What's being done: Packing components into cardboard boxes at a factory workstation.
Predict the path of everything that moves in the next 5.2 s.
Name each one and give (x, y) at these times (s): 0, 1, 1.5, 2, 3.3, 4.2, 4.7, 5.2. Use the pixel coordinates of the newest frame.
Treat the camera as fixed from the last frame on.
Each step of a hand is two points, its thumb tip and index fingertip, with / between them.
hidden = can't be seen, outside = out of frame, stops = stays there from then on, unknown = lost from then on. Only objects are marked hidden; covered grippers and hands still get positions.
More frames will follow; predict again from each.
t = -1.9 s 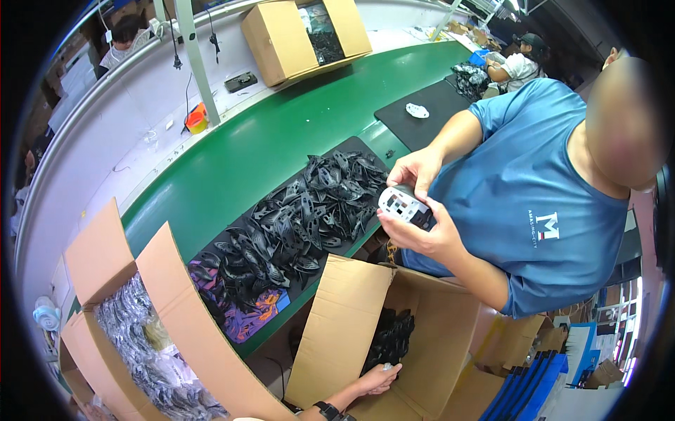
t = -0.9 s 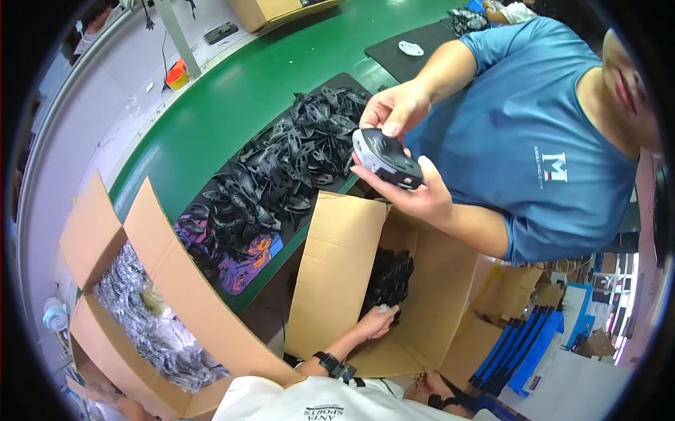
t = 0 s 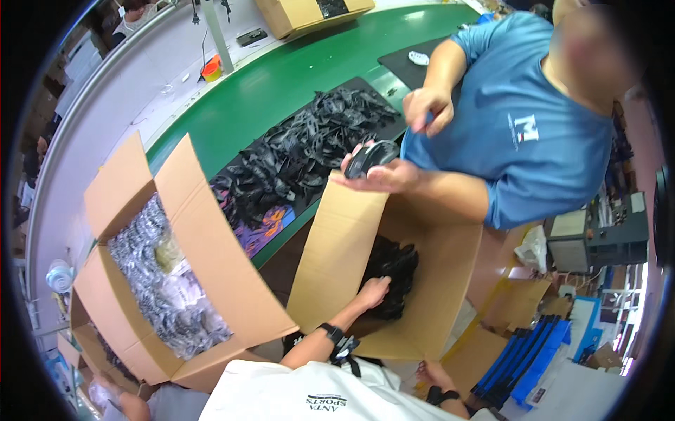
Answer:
crumpled clear plastic wad: (384, 283) (378, 291) (390, 298) (359, 310) (345, 322) stops
left hand: (384, 274)/(380, 293) (380, 283)/(379, 299) (397, 295)/(386, 308) (371, 308)/(355, 323) (353, 320)/(335, 331) stops
right hand: (425, 351)/(420, 365) (426, 346)/(420, 359) (428, 345)/(421, 358) (419, 345)/(419, 354) (445, 359)/(439, 357) stops

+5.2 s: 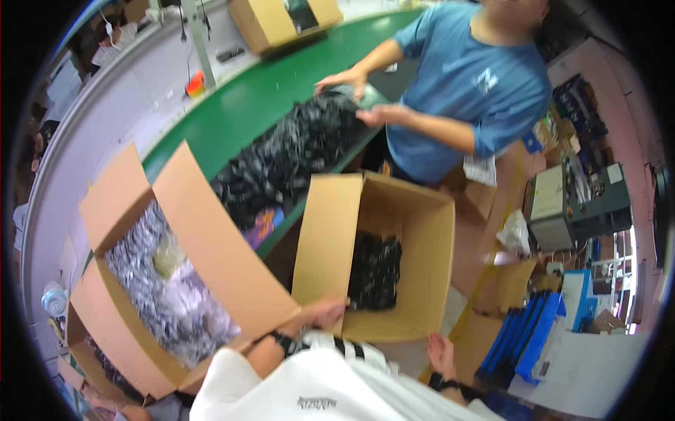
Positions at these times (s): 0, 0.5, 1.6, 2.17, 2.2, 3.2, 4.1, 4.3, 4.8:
crumpled clear plastic wad: (341, 308) (342, 307) hidden outside outside hidden hidden hidden hidden
left hand: (349, 305)/(336, 317) (351, 298)/(337, 310) (330, 340)/(322, 353) outside outside (175, 401)/(172, 392) unknown
right hand: (441, 340)/(437, 339) (442, 338)/(437, 336) (427, 327)/(419, 331) (362, 340)/(363, 345) (358, 340)/(360, 344) (302, 391)/(300, 392) outside outside (282, 389)/(271, 372)

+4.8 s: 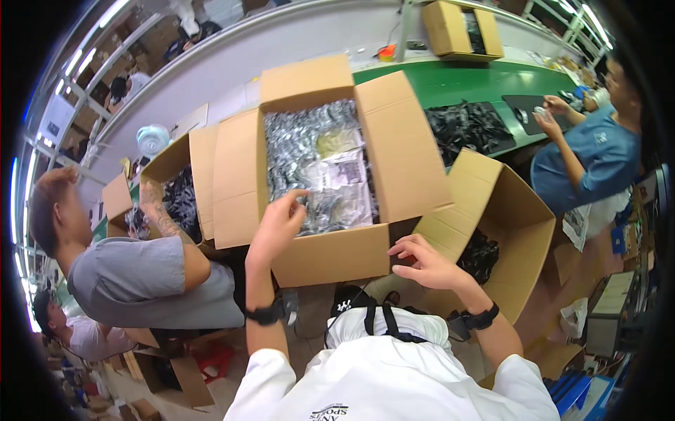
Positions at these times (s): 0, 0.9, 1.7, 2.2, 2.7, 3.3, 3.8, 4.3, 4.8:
bunch of clear plastic bags: hidden (377, 191) (526, 272) hidden hidden (375, 200) (386, 206) (495, 262) (497, 315)
handful of bagged black parts: hidden hidden hidden (286, 182) (297, 194) (283, 192) (340, 185) (468, 213) (470, 260)
left hand: (301, 212)/(306, 196) (352, 190)/(352, 177) (317, 184)/(320, 186) (292, 184)/(289, 173) (299, 198)/(296, 187) (283, 185)/(282, 183) (338, 183)/(339, 168) (468, 217)/(467, 216) (474, 264)/(462, 261)
right hand: (398, 269)/(393, 252) (399, 182)/(396, 181) (540, 267)/(542, 252) (350, 191)/(353, 185) (329, 196)/(331, 184) (366, 170)/(367, 167) (374, 170)/(372, 170) (516, 222)/(512, 212) (512, 288)/(509, 283)

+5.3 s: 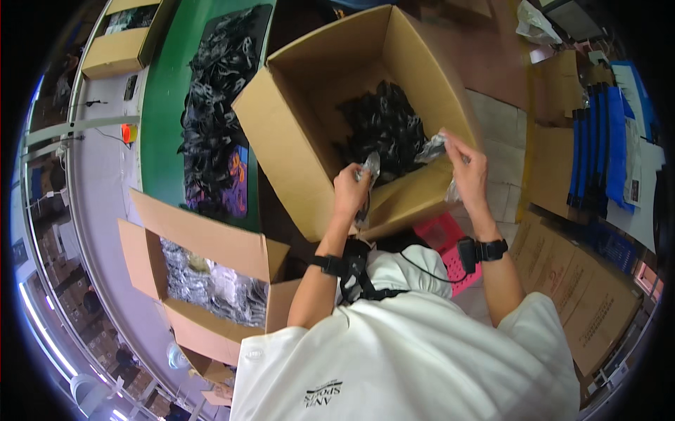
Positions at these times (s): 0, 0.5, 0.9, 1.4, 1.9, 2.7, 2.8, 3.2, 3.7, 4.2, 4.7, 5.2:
bunch of clear plastic bags: (454, 189) (462, 197) (455, 200) (462, 186) (433, 215) (427, 211) (426, 209) (415, 190) (425, 208) (423, 183) (401, 193) (279, 308)
handful of bagged black parts: (367, 179) (375, 195) (396, 188) (379, 188) (360, 193) (373, 193) (372, 192) (371, 209) (376, 190) hidden hidden hidden
left hand: (369, 167)/(363, 169) (381, 183)/(372, 182) (407, 181)/(400, 171) (384, 173)/(381, 169) (347, 176)/(358, 174) (362, 177)/(371, 173) (363, 171)/(368, 164) (366, 171)/(376, 165) (368, 191)/(364, 154) (347, 204)/(349, 182) (248, 320)/(249, 309) (257, 286)/(244, 283)
right hand: (448, 143)/(444, 133) (461, 143)/(463, 145) (455, 147)/(458, 148) (474, 139)/(476, 137) (419, 160)/(417, 159) (410, 162)/(406, 162) (410, 159)/(405, 157) (395, 176)/(399, 165) (401, 169)/(394, 160) (415, 145)/(415, 140) (406, 162)/(408, 159) (253, 297)/(251, 290)

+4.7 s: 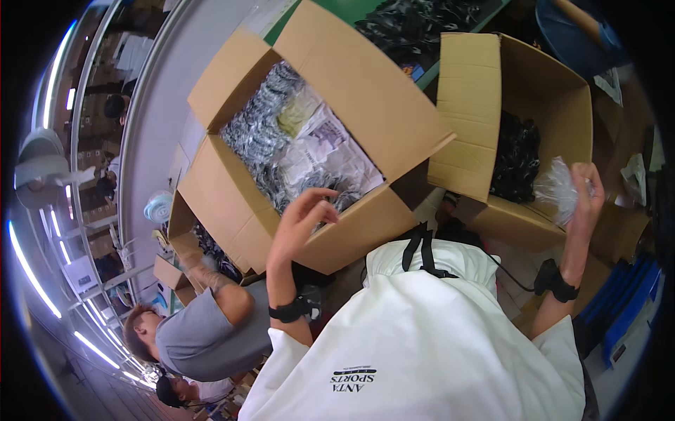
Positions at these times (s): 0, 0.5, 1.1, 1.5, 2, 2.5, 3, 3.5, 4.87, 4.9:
bunch of clear plastic bags: (557, 189) (382, 214) (347, 195) (541, 205) (574, 188) (566, 188) (562, 197) (567, 188) (547, 189) (548, 191)
handful of bagged black parts: hidden (315, 186) (313, 178) (448, 161) (492, 164) (528, 163) (541, 172) (553, 160) hidden hidden
left hand: (328, 205)/(335, 196) (325, 188)/(314, 177) (319, 178)/(314, 167) (461, 143)/(457, 139) (504, 151)/(499, 148) (541, 164)/(533, 154) (544, 179)/(535, 163) (552, 167)/(544, 154) (490, 159)/(494, 160) (488, 164)/(493, 166)
right hand: (577, 170)/(576, 170) (358, 184)/(357, 177) (322, 162)/(321, 152) (561, 171)/(562, 155) (587, 178)/(591, 163) (569, 163)/(573, 157) (569, 176)/(567, 172) (574, 167)/(575, 162) (558, 172)/(557, 175) (560, 172)/(558, 174)

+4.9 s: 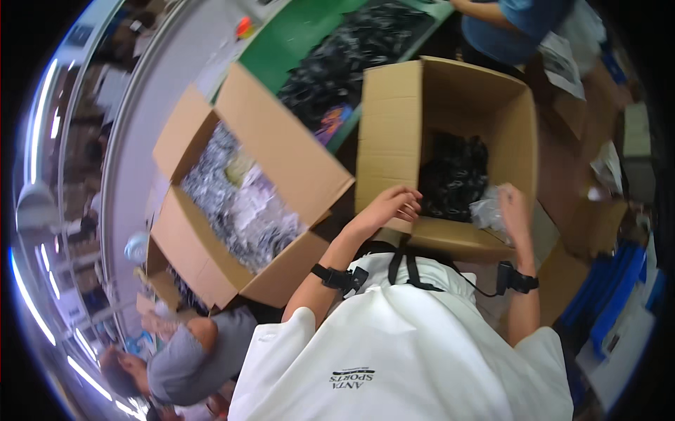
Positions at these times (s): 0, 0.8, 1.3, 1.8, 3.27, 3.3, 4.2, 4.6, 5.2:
bunch of clear plastic bags: (488, 210) (320, 266) (318, 244) (305, 259) (499, 234) (499, 233) (508, 211) (487, 217) (526, 203)
handful of bagged black parts: hidden (286, 236) (297, 236) (263, 233) (435, 181) (433, 179) (435, 191) (434, 206) (426, 191)
left hand: (410, 196)/(419, 196) (290, 241)/(281, 223) (292, 243)/(289, 231) (268, 230)/(271, 220) (451, 183)/(451, 171) (448, 180)/(447, 169) (448, 192)/(449, 179) (457, 204)/(455, 190) (425, 170)/(444, 168)
right hand: (501, 189)/(499, 191) (307, 236)/(301, 237) (294, 228)/(296, 217) (275, 236)/(277, 221) (510, 197)/(510, 194) (510, 197)/(510, 195) (525, 192)/(522, 185) (492, 186)/(488, 177) (546, 194)/(545, 186)

